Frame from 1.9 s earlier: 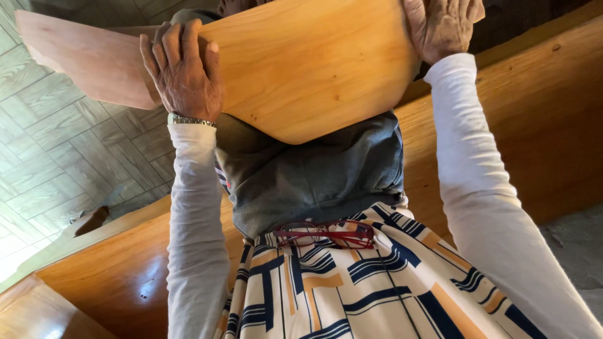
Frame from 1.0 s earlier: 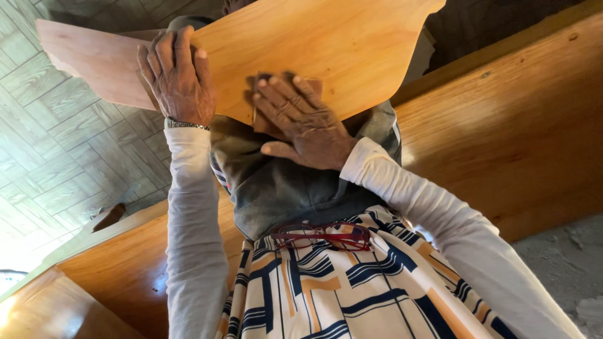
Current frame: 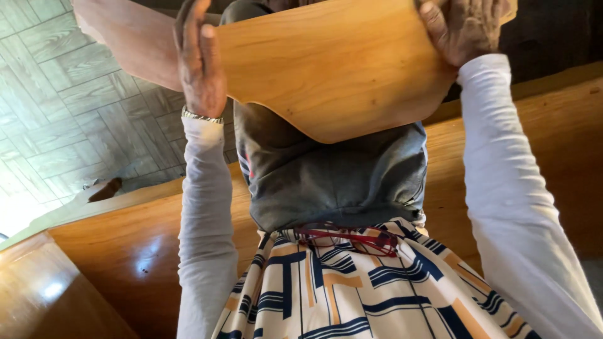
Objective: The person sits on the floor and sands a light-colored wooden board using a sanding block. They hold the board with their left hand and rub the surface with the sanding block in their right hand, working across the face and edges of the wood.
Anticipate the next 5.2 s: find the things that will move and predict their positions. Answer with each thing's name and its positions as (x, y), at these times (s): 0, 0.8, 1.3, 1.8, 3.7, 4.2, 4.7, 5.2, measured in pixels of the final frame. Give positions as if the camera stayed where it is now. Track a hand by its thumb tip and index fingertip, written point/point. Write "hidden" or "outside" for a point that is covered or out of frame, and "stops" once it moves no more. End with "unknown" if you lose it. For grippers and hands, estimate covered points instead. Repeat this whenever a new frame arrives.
light orange shaped wooden board: (339, 64) (356, 53) (364, 55) (368, 53) (340, 64) (339, 62) (335, 63) (337, 56)
brown sanding block: hidden (239, 41) (266, 90) (369, 111) hidden hidden (489, 23) (479, 22)
left hand: (206, 33)/(207, 2) (138, 63)/(151, 27) (174, 50)/(165, 28) (193, 45)/(198, 30) (182, 41)/(194, 37) (183, 39)/(198, 43) stops
right hand: (417, 13)/outside (210, 88)/(205, 24) (253, 150)/(232, 87) (349, 164)/(341, 111) outside unknown

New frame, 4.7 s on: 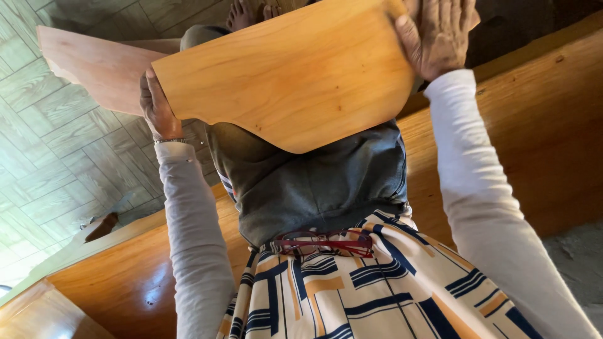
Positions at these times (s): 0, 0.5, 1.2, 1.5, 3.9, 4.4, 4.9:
brown sanding block: (443, 15) (433, 15) outside (322, 20) hidden hidden hidden
left hand: (148, 73)/(165, 74) (149, 73)/(167, 75) (153, 75)/(156, 64) (144, 80)/(159, 69) (215, 62)/(192, 45) (217, 63)/(190, 47) (164, 74)/(144, 42)
right hand: (400, 22)/outside (399, 28)/outside outside (284, 51)/outside unknown

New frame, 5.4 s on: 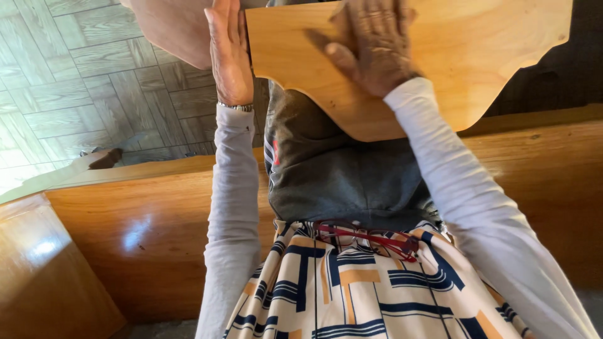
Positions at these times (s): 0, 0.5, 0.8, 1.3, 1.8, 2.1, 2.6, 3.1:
light orange shaped wooden board: (419, 61) (411, 54) (407, 53) (405, 54) (403, 51) (401, 53) (390, 62) (396, 65)
brown sanding block: (372, 24) (282, 58) (382, 107) (357, 101) (265, 35) (288, 60) (451, 75) hidden
left hand: (206, 22)/outside (196, 48)/(211, 17) (252, 21)/outside (226, 17)/outside (185, 20)/outside (249, 18)/outside (324, 25)/outside (298, 11)/outside
right hand: (330, 49)/outside (260, 116)/(252, 49) (352, 153)/(349, 98) (331, 152)/(328, 97) (239, 86)/(230, 26) (263, 118)/(259, 54) (425, 101)/(435, 50) (438, 28)/(467, 11)

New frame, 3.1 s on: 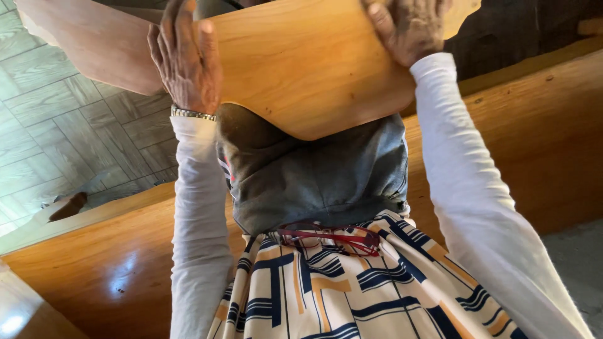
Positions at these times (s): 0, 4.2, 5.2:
left hand: (205, 27)/outside (240, 34)/(210, 10) (239, 34)/(208, 11)

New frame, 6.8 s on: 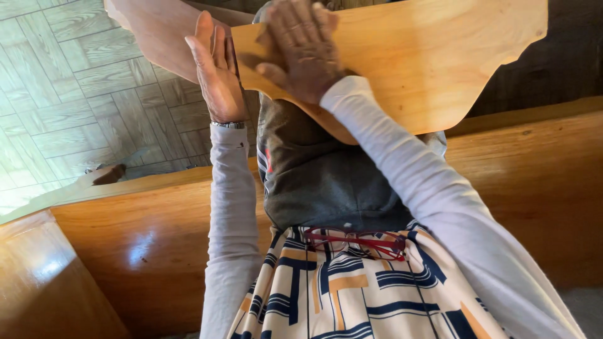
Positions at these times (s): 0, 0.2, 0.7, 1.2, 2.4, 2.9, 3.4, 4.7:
light orange shaped wooden board: (388, 64) (386, 64) (371, 69) (384, 73) (380, 70) (382, 73) (378, 73) (358, 81)
brown sanding block: (297, 32) (256, 52) (379, 66) hidden hidden hidden hidden hidden
left hand: (187, 45)/(202, 14) (174, 56)/(195, 20) (267, 47)/(256, 25) (278, 50)/(263, 22) (276, 50)/(263, 21) (277, 50)/(265, 22) (271, 51)/(234, 17) (233, 73)/(203, 43)
right hand: (257, 67)/(269, 10) (227, 98)/(226, 39) (355, 93)/(347, 65) (490, 21)/(516, 5) unknown

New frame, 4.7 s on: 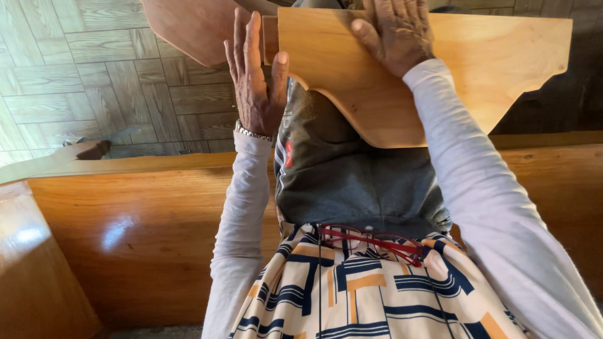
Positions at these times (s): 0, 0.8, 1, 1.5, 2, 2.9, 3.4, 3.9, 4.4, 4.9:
light orange shaped wooden board: (410, 80) (419, 73) (428, 73) (429, 77) (402, 77) (402, 81) (410, 90) (419, 83) (439, 68) (437, 76)
brown sanding block: hidden (282, 32) (291, 53) (363, 101) (445, 102) hidden hidden hidden hidden (290, 40)
left hand: (280, 54)/(253, 17) (264, 60)/(237, 24) (277, 56)/(253, 18) (315, 36)/(302, 3) (321, 36)/(307, 5) (324, 41)/(309, 7) (308, 47)/(291, 14) (296, 50)/(284, 14) (274, 57)/(271, 24) (245, 56)/(241, 26)
right hand: (357, 25)/outside (250, 57)/(247, 11) (264, 76)/(262, 31) (324, 131)/(338, 79) (409, 122)/(431, 73) unknown

